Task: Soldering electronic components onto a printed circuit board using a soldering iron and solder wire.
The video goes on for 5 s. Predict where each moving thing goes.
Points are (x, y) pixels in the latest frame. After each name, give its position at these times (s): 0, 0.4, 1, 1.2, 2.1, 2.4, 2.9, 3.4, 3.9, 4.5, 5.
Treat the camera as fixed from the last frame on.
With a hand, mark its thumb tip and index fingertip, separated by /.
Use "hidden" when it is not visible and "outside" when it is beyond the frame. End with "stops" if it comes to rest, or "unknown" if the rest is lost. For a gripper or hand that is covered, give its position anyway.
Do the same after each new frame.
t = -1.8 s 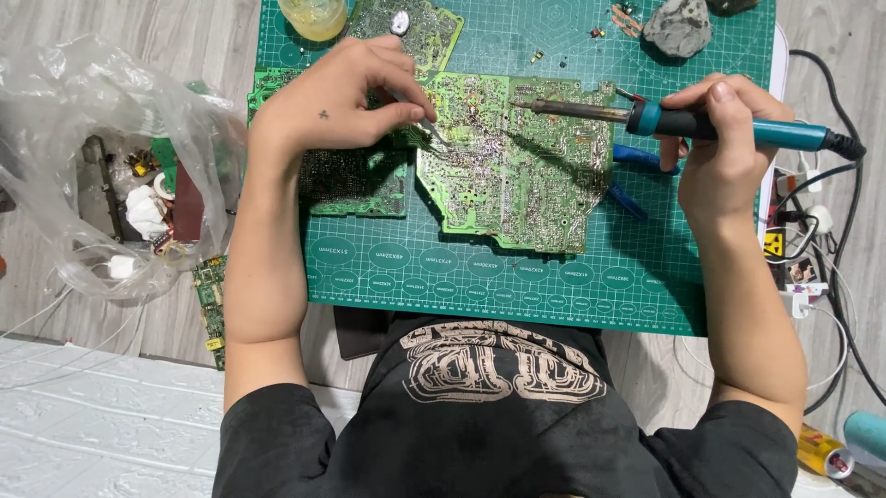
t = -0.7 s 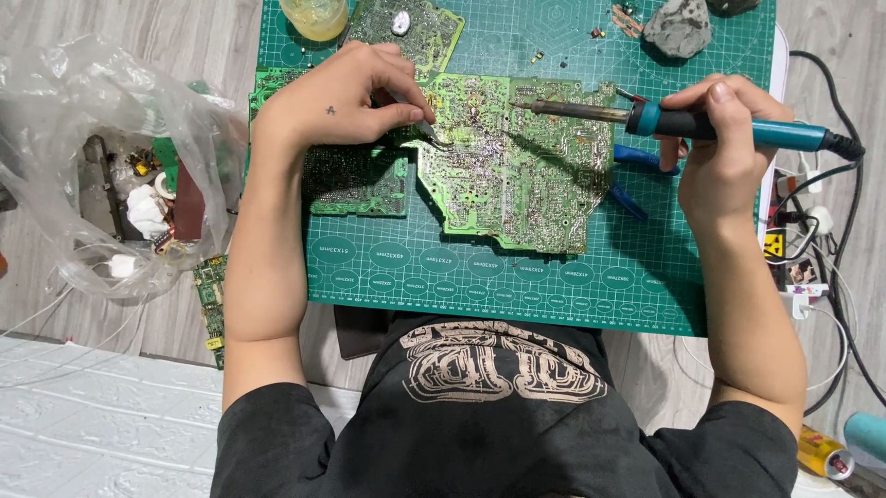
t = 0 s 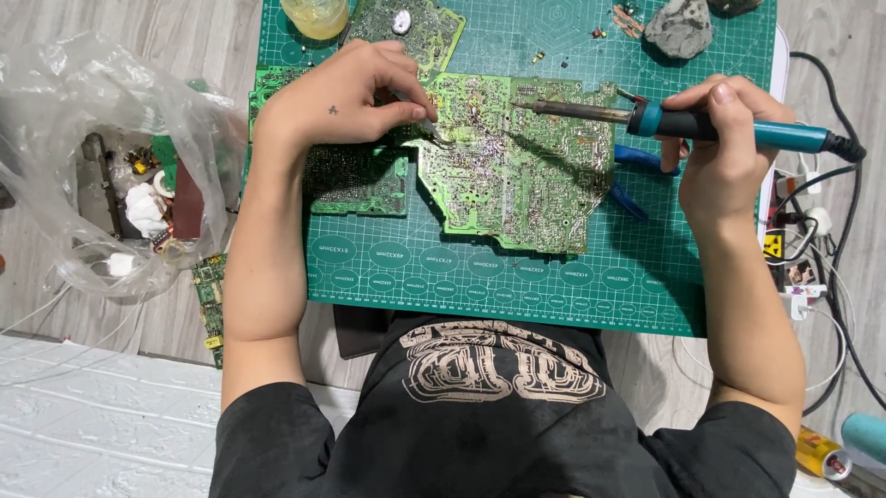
left hand: (426, 113)/(429, 121) (425, 111)/(431, 121) (429, 118)/(432, 126) (421, 114)/(424, 121) (428, 111)/(432, 119) (440, 125)/(443, 133) (425, 112)/(428, 121) (421, 116)/(425, 123) (419, 115)/(422, 123) (416, 115)/(425, 123) (422, 125)/(428, 133)

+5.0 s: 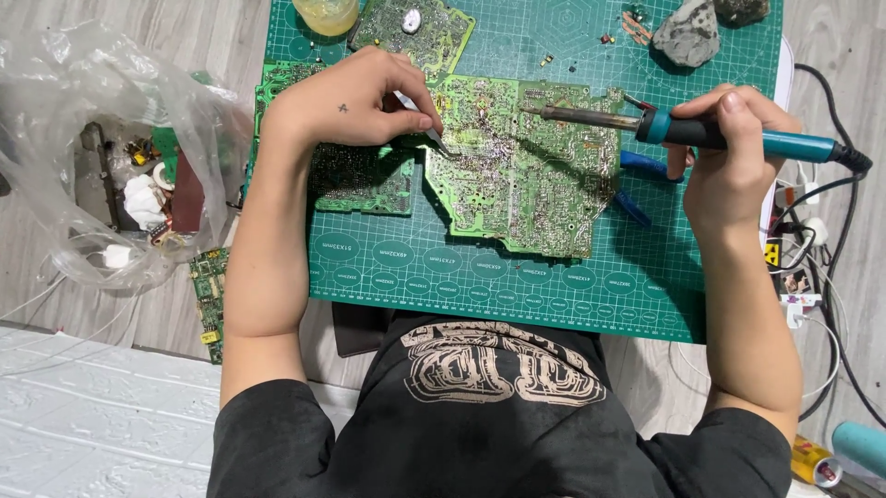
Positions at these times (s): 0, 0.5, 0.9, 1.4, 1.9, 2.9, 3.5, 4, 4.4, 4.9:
teal and black soldering iron: (685, 131) (687, 131) (689, 131) (689, 132) (689, 132) (684, 143) (681, 136) (662, 144) (644, 156) (632, 160)
metal tweezers: (428, 129) (428, 130) (429, 127) (429, 125) (433, 123) (445, 73) (472, 66) (489, 80) (495, 86) (496, 88)
left hand: (431, 124)/(436, 133) (430, 122)/(438, 135) (433, 119)/(439, 132) (431, 115)/(436, 126) (436, 115)/(444, 126) (460, 78)/(448, 52) (479, 72)/(484, 6) (489, 86)/(507, 29) (494, 90)/(512, 38) (493, 90)/(515, 42)
right hand: (725, 98)/(677, 120) (725, 99)/(678, 117) (727, 99)/(680, 117) (730, 100)/(680, 119) (730, 98)/(680, 117) (718, 108)/(680, 133) (692, 145)/(678, 121) (671, 130)/(654, 131) (636, 151)/(630, 140) (625, 162)/(622, 145)

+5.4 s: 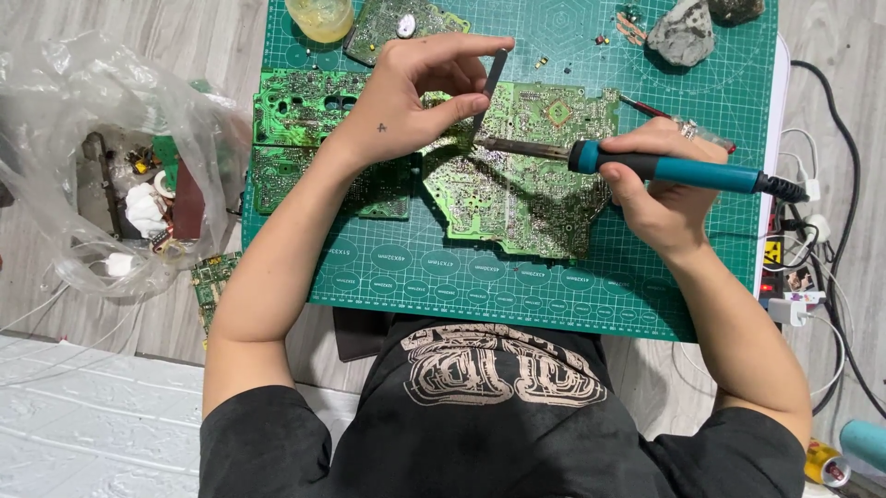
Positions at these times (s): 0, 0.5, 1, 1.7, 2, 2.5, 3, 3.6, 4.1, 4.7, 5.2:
left hand: (487, 93)/(511, 47) (485, 90)/(508, 45) (482, 90)/(505, 43) (487, 94)/(510, 56) (486, 92)/(508, 56) (484, 92)/(507, 57) (485, 92)/(506, 56) (488, 92)/(510, 56) (487, 92)/(506, 52) (488, 95)/(497, 46) (481, 87)/(480, 28)
right hand: (607, 163)/(610, 147) (602, 162)/(605, 150) (615, 151)/(617, 141) (609, 156)/(609, 139) (607, 157)/(609, 143) (607, 155)/(607, 144) (616, 155)/(614, 142) (605, 159)/(607, 147) (609, 160)/(609, 149) (606, 162)/(606, 154) (624, 156)/(621, 150)

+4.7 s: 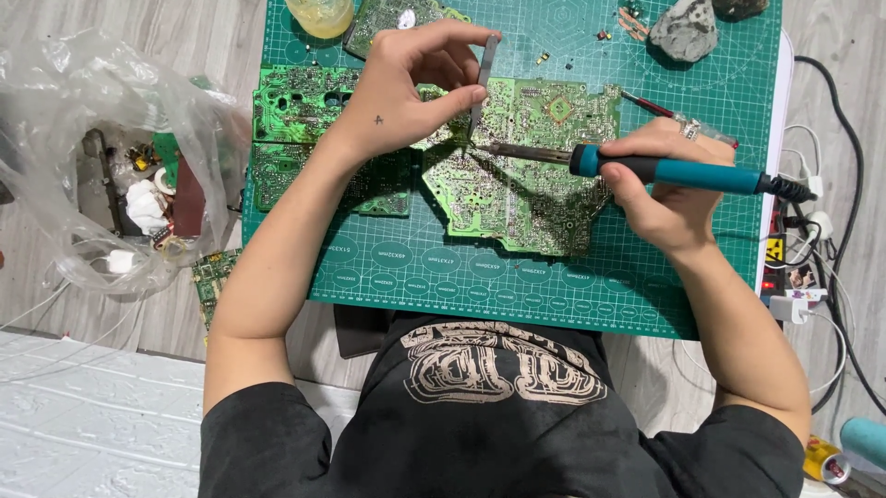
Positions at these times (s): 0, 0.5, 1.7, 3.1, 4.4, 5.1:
teal and black soldering iron: (620, 166) (635, 161) (647, 143) (642, 146) (659, 137) (646, 139)
metal tweezers: (482, 83) (476, 78) (464, 79) (468, 80) (454, 70) (455, 76)
left hand: (488, 92)/(497, 42) (482, 83)/(480, 24) (479, 68)/(480, 18) (477, 66)/(472, 27) (468, 57)/(458, 44) (471, 65)/(464, 53)
right hand: (607, 160)/(607, 151) (625, 153)/(622, 147) (647, 129)/(634, 131) (637, 135)/(628, 132) (670, 123)/(653, 126) (650, 126)/(636, 127)

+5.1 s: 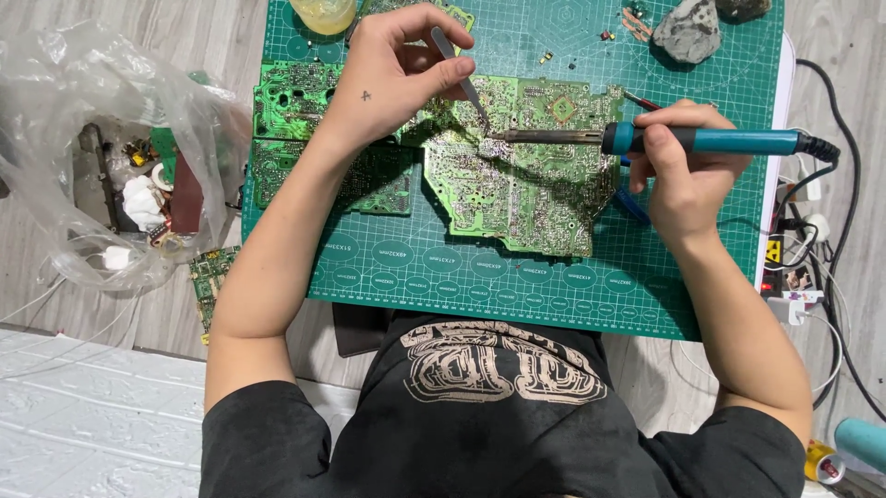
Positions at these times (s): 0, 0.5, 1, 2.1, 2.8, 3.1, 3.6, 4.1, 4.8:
teal and black soldering iron: (651, 140) (648, 141) (651, 142) (653, 145) (646, 147) (638, 151) (631, 158) (623, 162) (621, 161)
metal tweezers: (460, 73) (460, 73) (462, 78) (458, 77) (478, 95) (484, 97) stops
left hand: (476, 63)/(469, 50) (476, 63)/(466, 50) (479, 66)/(469, 55) (478, 65)/(473, 59) (503, 99)/(492, 89) (511, 99)/(501, 88) (510, 101)/(508, 74) stops
right hand: (655, 126)/(640, 127) (650, 126)/(637, 129) (653, 128)/(642, 129) (656, 132)/(643, 132) (645, 132)/(634, 135) (630, 139)/(624, 138) (620, 147)/(617, 143) (612, 151)/(609, 144) (609, 148)/(607, 143)

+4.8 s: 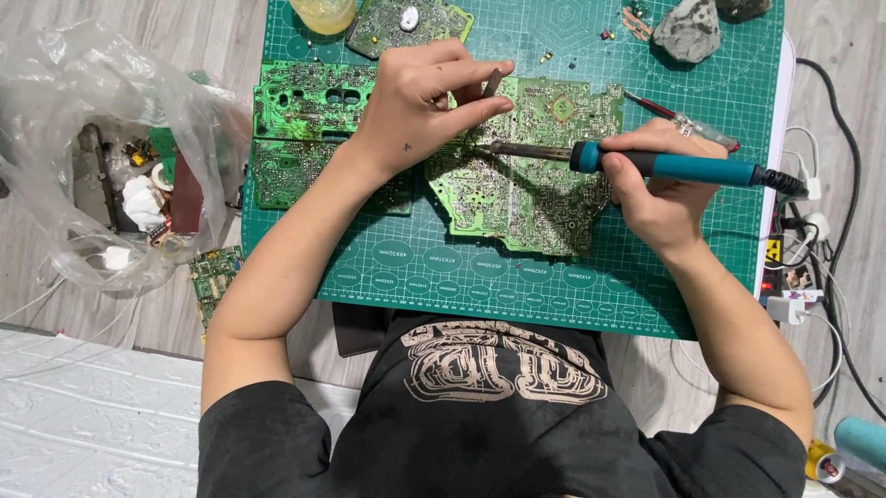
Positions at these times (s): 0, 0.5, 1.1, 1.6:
right hand: (608, 149)/(607, 144) (608, 149)/(606, 141) (619, 148)/(615, 144) (627, 145)/(622, 142)

